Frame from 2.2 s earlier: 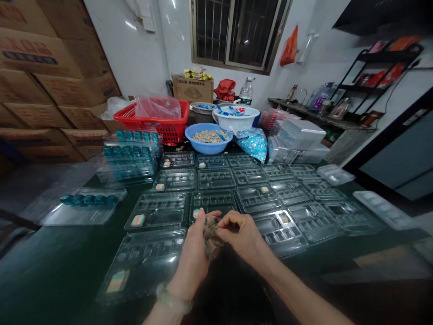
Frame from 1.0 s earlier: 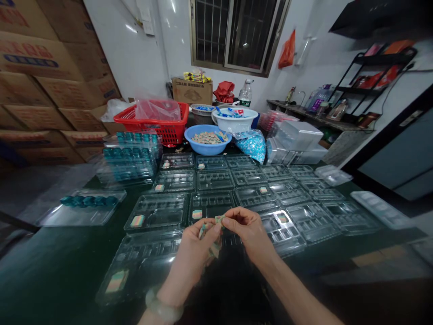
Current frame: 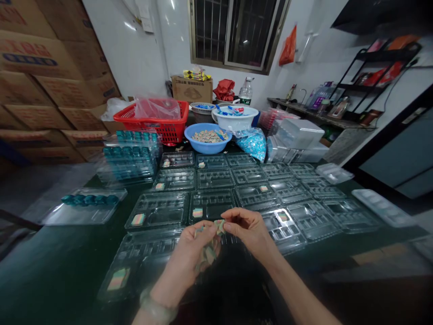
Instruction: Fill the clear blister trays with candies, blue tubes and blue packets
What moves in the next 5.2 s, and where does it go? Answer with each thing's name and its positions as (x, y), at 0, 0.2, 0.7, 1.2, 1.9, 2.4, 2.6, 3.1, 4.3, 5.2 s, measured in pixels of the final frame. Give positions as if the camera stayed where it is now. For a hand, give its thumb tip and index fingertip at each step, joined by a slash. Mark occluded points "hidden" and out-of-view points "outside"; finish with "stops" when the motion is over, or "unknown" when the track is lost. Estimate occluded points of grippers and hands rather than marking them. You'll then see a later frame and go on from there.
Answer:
small stack of striped candies: (220, 226) (220, 224) (222, 227) (226, 230) (224, 227) (226, 234) (225, 236) (223, 238) hidden (229, 229)
left hand: (216, 225)/(220, 230) (216, 224)/(218, 227) (217, 225)/(220, 232) (216, 222)/(218, 228) (223, 227)/(223, 233) (225, 236)/(225, 245) (224, 234)/(223, 247) (222, 235)/(222, 248) (209, 217)/(224, 220) (221, 224)/(225, 232)
right hand: (226, 225)/(223, 218) (227, 229)/(220, 219) (229, 234)/(227, 235) (231, 235)/(231, 232) (229, 235)/(229, 239) (231, 229)/(230, 231) (228, 233)/(228, 234) (224, 238)/(224, 236) (219, 239)/(214, 243) (234, 228)/(235, 227)

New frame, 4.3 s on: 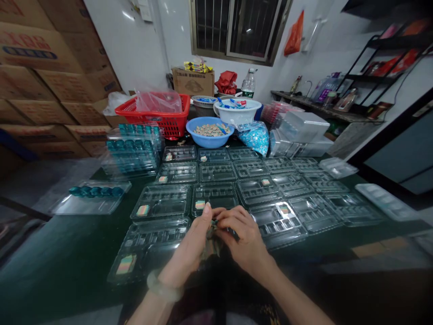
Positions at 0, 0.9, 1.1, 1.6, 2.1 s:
handful of striped candies: (210, 237) (217, 236) (216, 237) (215, 236) (218, 245)
small stack of striped candies: hidden (230, 219) (232, 219) (234, 229) (232, 234)
left hand: (210, 208)/(225, 211) (223, 215)/(227, 222) (225, 220)/(228, 224) (225, 220)/(227, 222) (233, 227)/(232, 228)
right hand: (220, 229)/(216, 232) (235, 218)/(236, 218) (237, 218)/(237, 219) (241, 226)/(242, 225) (240, 239)/(240, 234)

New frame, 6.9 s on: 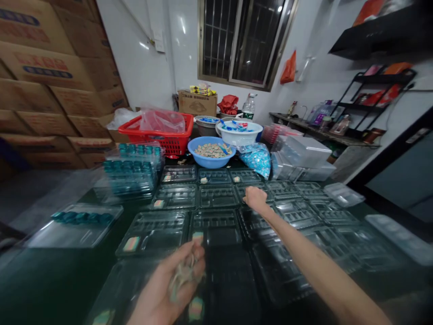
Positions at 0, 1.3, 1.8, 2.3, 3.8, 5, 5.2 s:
handful of striped candies: (183, 275) (198, 277) (201, 280) hidden (193, 272) (196, 273) (204, 269)
small stack of striped candies: hidden hidden hidden hidden (205, 252) (209, 251) (214, 247)
left hand: (197, 245)/(198, 241) (201, 241)/(203, 245) (198, 237)/(206, 254) unknown
right hand: (247, 198)/(248, 196) (208, 253)/(205, 261) (207, 262)/(203, 266) (209, 250)/(206, 253) (210, 249)/(206, 245) (215, 250)/(213, 249) (218, 246)/(217, 246)

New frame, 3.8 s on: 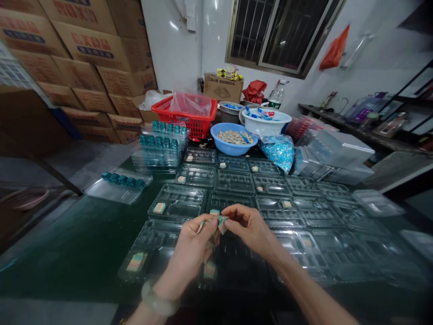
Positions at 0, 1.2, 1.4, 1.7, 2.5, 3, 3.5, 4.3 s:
handful of striped candies: (210, 237) (212, 238) (220, 237) (218, 241) (225, 239) (223, 235) (230, 239) (232, 246)
small stack of striped candies: (222, 223) (226, 223) (230, 220) (230, 222) (233, 221) (235, 226) (239, 229) (241, 241)
left hand: (219, 217)/(223, 226) (214, 209)/(224, 220) (226, 215)/(232, 223) (228, 217)/(229, 227) (229, 217)/(232, 222) (239, 230)/(237, 223) (237, 225)/(240, 226) (236, 226)/(238, 246)
right hand: (227, 222)/(223, 218) (231, 223)/(230, 222) (235, 221)/(234, 220) (237, 224)/(233, 218) (240, 220)/(240, 223) (241, 232)/(239, 226) (248, 237)/(244, 229) (250, 246)/(247, 244)

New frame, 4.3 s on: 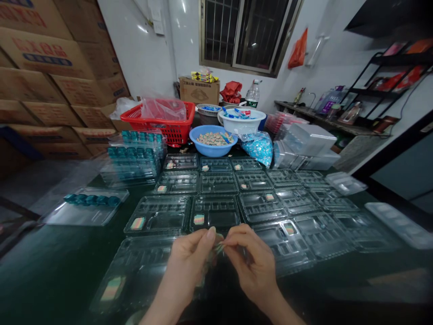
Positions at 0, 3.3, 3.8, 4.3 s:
handful of striped candies: (212, 252) hidden hidden (196, 253)
small stack of striped candies: (220, 246) (243, 180) (244, 183) (243, 184)
right hand: (230, 248)/(225, 247) (243, 185)/(242, 186) (249, 185)/(245, 185) (241, 182)/(244, 183)

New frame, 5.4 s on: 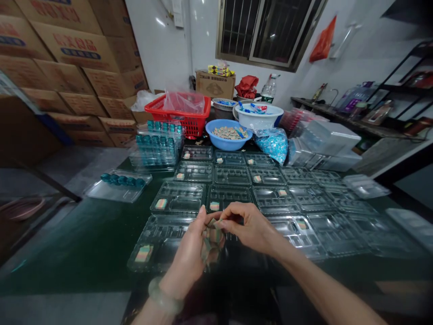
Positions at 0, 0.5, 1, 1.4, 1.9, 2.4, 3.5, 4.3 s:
handful of striped candies: (212, 240) (211, 242) (206, 237) (202, 234) (207, 237) (208, 238) (209, 240) (211, 240)
small stack of striped candies: hidden hidden hidden hidden (213, 227) (223, 225) (219, 224) (228, 236)
left hand: (206, 210)/(222, 215) (208, 211)/(221, 216) (191, 210)/(206, 203) (182, 219)/(199, 206) (192, 210)/(215, 211) (225, 227)/(222, 223) (218, 221)/(219, 224) (219, 220)/(216, 214)
right hand: (222, 224)/(223, 230) (219, 221)/(217, 225) (215, 235)/(214, 240) (212, 236)/(206, 220) (221, 233)/(217, 230) (229, 225)/(226, 222) (226, 224)/(222, 224) (232, 234)/(230, 231)

